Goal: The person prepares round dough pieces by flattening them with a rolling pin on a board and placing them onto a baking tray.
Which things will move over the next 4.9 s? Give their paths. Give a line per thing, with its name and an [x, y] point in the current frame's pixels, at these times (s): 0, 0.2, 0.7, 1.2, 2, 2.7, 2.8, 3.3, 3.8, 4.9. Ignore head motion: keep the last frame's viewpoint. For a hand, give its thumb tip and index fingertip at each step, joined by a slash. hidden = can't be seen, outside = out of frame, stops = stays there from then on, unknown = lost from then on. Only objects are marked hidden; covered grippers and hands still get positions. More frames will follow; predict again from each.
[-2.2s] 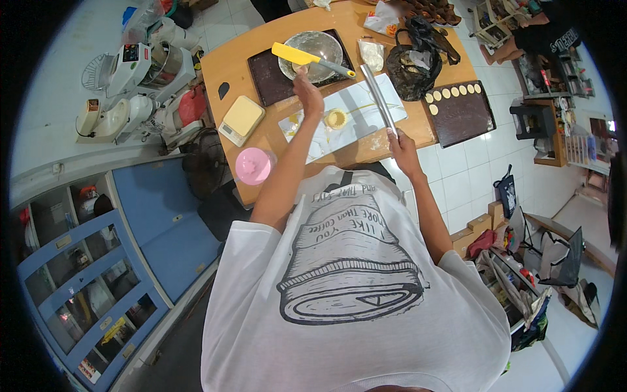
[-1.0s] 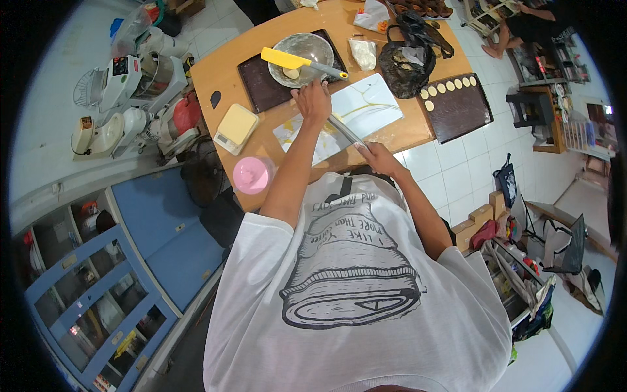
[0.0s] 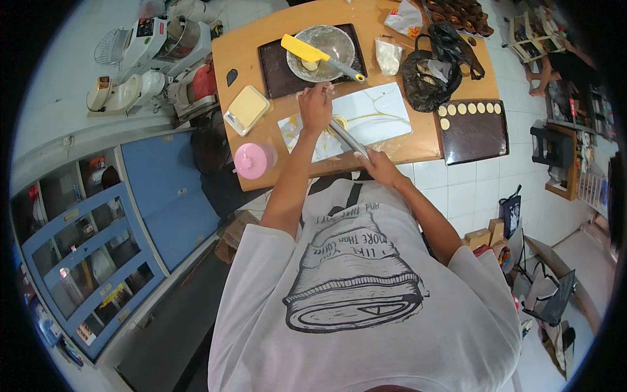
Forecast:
metal rolling pin: [341, 132] [342, 130] [339, 140] [335, 145] [403, 86] [386, 81] [377, 84] stops
left hand: [331, 89]/[329, 86] [325, 92]/[324, 88] [317, 96]/[316, 92] [314, 100]/[314, 94] [320, 88]/[317, 81] [324, 127]/[321, 121] [326, 128]/[322, 121] [340, 137]/[325, 120] [326, 139]/[317, 123] [321, 127]/[333, 122]
right hand: [356, 155]/[364, 159] [357, 157]/[364, 152] [361, 157]/[368, 141] [362, 154]/[369, 138] [397, 109]/[406, 113] [399, 104]/[402, 100] [400, 103]/[402, 99] [401, 103]/[401, 103] [353, 126]/[348, 106] [344, 140]/[335, 121]

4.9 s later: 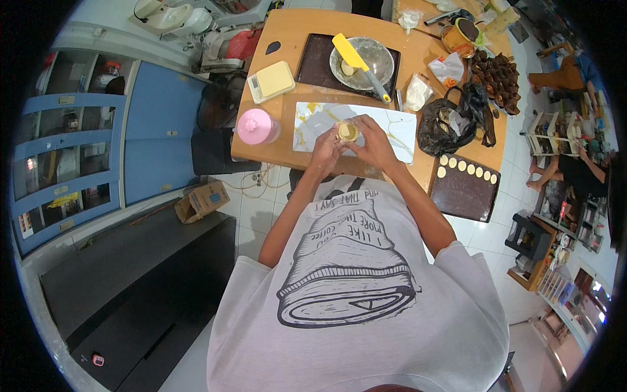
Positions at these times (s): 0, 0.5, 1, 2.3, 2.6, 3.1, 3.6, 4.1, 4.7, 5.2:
round yellow dough cutter: [347, 131] [354, 131] [357, 129] [379, 123] [357, 124] [347, 135] [348, 110] [347, 114] [363, 112] [359, 119]
round dough disc: [347, 131] [353, 131] [355, 129] [375, 123] [354, 125] [344, 135] hidden hidden [363, 109] [356, 119]
left hand: [334, 124]/[346, 125] [338, 126]/[350, 126] [337, 126]/[350, 126] [332, 117]/[332, 114] [320, 110]/[354, 106] [331, 108]/[368, 111] [334, 117]/[340, 105] [333, 127]/[334, 113] [340, 128]/[336, 107] [341, 131]/[336, 112]
right hand: [350, 143]/[350, 123] [355, 143]/[357, 122] [358, 140]/[361, 121] [388, 126]/[381, 114] [357, 137]/[363, 114] [351, 148]/[351, 125] [352, 113]/[353, 102] [351, 116]/[351, 108] [373, 114]/[361, 104] [367, 121]/[364, 109]

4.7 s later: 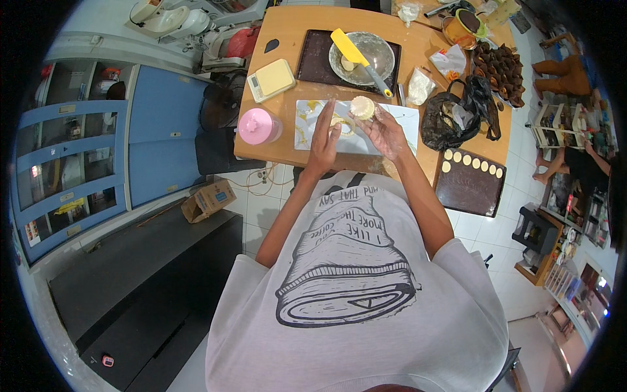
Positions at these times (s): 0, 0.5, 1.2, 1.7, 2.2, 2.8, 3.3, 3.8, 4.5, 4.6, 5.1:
round yellow dough cutter: [362, 109] [360, 115] [344, 128] [346, 129] [346, 130] [347, 127] [347, 129] [346, 129] [349, 128] [350, 127] [379, 129]
round dough disc: [362, 106] [357, 115] [343, 128] [345, 127] [345, 129] [345, 126] [346, 128] [344, 128] [343, 127] [338, 126] [330, 127]
left hand: [340, 126]/[336, 104] [341, 129]/[336, 109] [332, 118]/[349, 118] [335, 118]/[351, 119] [335, 118]/[351, 118] [335, 116]/[354, 116] [336, 116]/[355, 116] [334, 115]/[352, 114] [333, 112]/[350, 109] [331, 113]/[348, 110] [322, 114]/[337, 105]
right hand: [373, 111]/[362, 101] [368, 118]/[365, 105] [346, 145]/[347, 125] [347, 146]/[347, 125] [347, 148]/[347, 127] [345, 145]/[348, 129] [347, 149]/[346, 131] [346, 148]/[348, 131] [347, 146]/[349, 131] [347, 144]/[351, 128] [373, 137]/[381, 119]

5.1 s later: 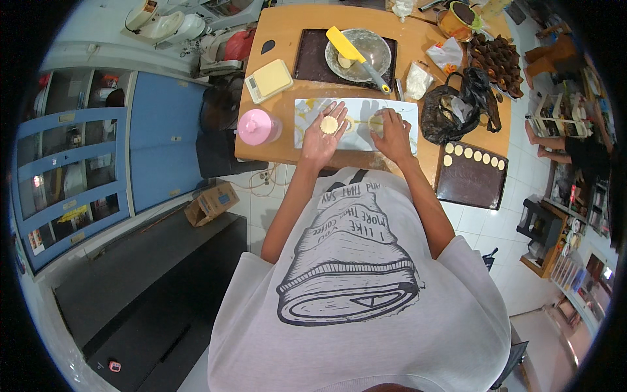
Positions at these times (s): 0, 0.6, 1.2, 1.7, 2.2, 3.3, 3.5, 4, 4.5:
round dough disc: [329, 124] [351, 133] [371, 144] [411, 158] [469, 170] [453, 160] [454, 161] stops
left hand: [320, 112]/[335, 103] [344, 119]/[357, 110] [374, 152]/[376, 144] [404, 159]/[407, 153] [456, 163]/[456, 158] [437, 191]/[435, 180] [439, 193]/[436, 183] [440, 190]/[437, 180] [436, 182]/[435, 173]
right hand: [373, 133]/[379, 115] [346, 135]/[351, 125] [385, 145]/[384, 140] [409, 160]/[413, 154] [459, 169]/[459, 162] [447, 157]/[448, 152] [449, 160]/[448, 152] [452, 166]/[453, 156] [457, 171]/[458, 162]

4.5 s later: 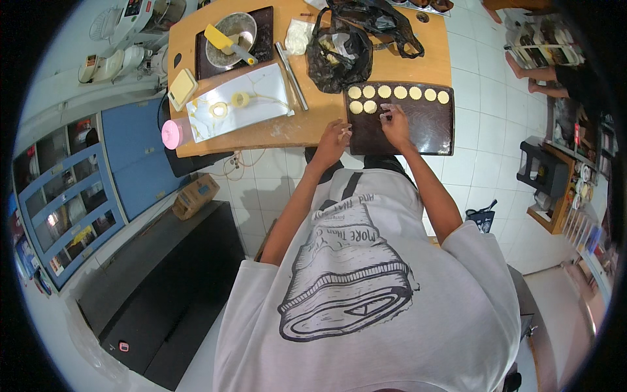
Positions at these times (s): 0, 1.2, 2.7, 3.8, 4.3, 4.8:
left hand: [348, 135]/[348, 125] [220, 119]/[214, 107] [224, 114]/[225, 109] [229, 114]/[225, 103] [226, 111]/[224, 104] [225, 110]/[226, 104]
right hand: [383, 117]/[383, 106] [239, 112]/[235, 98] [244, 113]/[239, 107] [239, 112]/[233, 99] [232, 109]/[231, 101] [233, 111]/[233, 102]

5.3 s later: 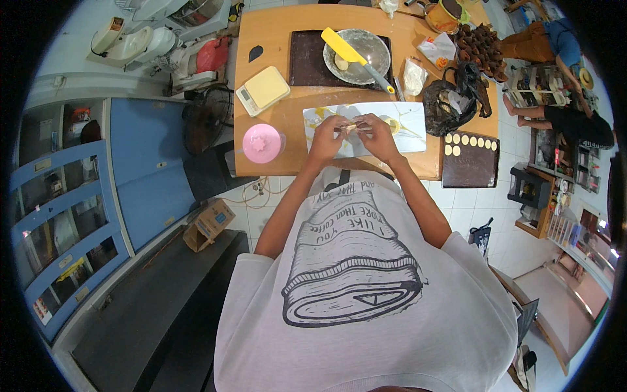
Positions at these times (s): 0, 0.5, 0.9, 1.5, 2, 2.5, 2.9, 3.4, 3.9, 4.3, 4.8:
left hand: [348, 132]/[347, 122] [343, 134]/[343, 129] [339, 135]/[343, 131] [346, 135]/[347, 129] [347, 131]/[346, 125] [346, 134]/[348, 128] [345, 135]/[345, 132] [350, 136]/[351, 134] [348, 130]/[346, 126] [350, 137]/[348, 135] [356, 147]/[355, 143]
right hand: [359, 132]/[356, 122] [358, 136]/[355, 130] [357, 137]/[355, 131] [361, 129]/[360, 125] [360, 130]/[353, 118] [359, 145]/[355, 128] [357, 138]/[352, 123] [373, 127]/[369, 121] [381, 93]/[378, 90] [375, 67]/[372, 63] [348, 66]/[340, 56]

